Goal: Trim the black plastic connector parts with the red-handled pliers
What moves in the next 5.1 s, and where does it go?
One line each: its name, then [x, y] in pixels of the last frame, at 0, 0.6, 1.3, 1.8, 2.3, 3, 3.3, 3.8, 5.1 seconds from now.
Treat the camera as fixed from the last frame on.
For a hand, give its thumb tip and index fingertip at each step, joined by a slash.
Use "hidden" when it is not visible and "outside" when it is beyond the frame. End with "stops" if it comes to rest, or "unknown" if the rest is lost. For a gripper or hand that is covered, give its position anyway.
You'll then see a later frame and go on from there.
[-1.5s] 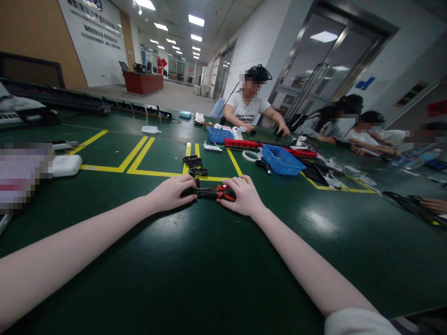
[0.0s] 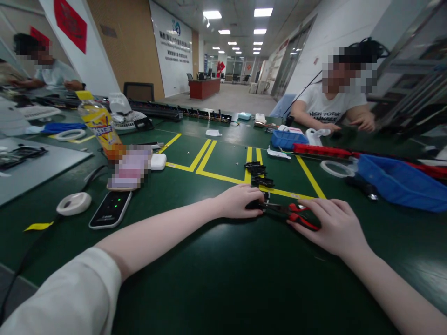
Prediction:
left hand: [261, 213]/[263, 206] [262, 215]/[265, 207] [261, 214]/[276, 201] unknown

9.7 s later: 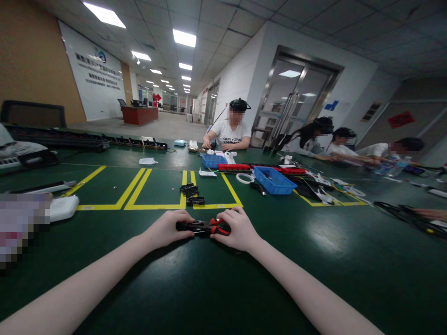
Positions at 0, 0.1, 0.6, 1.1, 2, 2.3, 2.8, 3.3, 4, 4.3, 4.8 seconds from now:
left hand: [193, 234]/[196, 224] [192, 234]/[196, 225] [193, 233]/[196, 225] [193, 233]/[197, 223] [192, 232]/[197, 222] [192, 232]/[197, 222] [193, 232]/[198, 223] [193, 233]/[196, 226] [194, 233]/[190, 228] stops

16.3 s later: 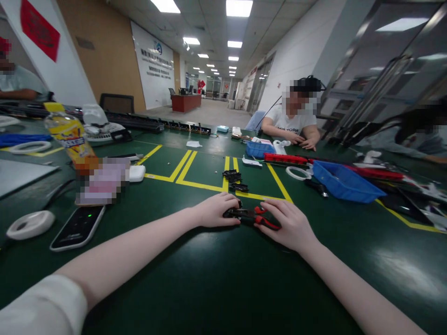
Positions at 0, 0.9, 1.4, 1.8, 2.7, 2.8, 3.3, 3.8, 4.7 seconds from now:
red-handled pliers: [258, 217] [260, 213] [267, 211] [266, 213] [265, 218] [266, 214] [269, 210] [267, 213] [267, 214]
left hand: [240, 223]/[239, 213] [241, 219]/[238, 211] [238, 221]/[238, 213] [238, 220]/[242, 215] [237, 212]/[241, 214] [237, 210]/[239, 214] [238, 208]/[239, 212] [238, 215]/[244, 211] [238, 213]/[241, 209]
right hand: [259, 222]/[259, 205] [260, 219]/[263, 204] [266, 217]/[271, 200] [266, 220]/[269, 202] [266, 224]/[267, 204] [267, 221]/[268, 202] [269, 217]/[271, 198] [268, 221]/[269, 203] [267, 221]/[270, 206]

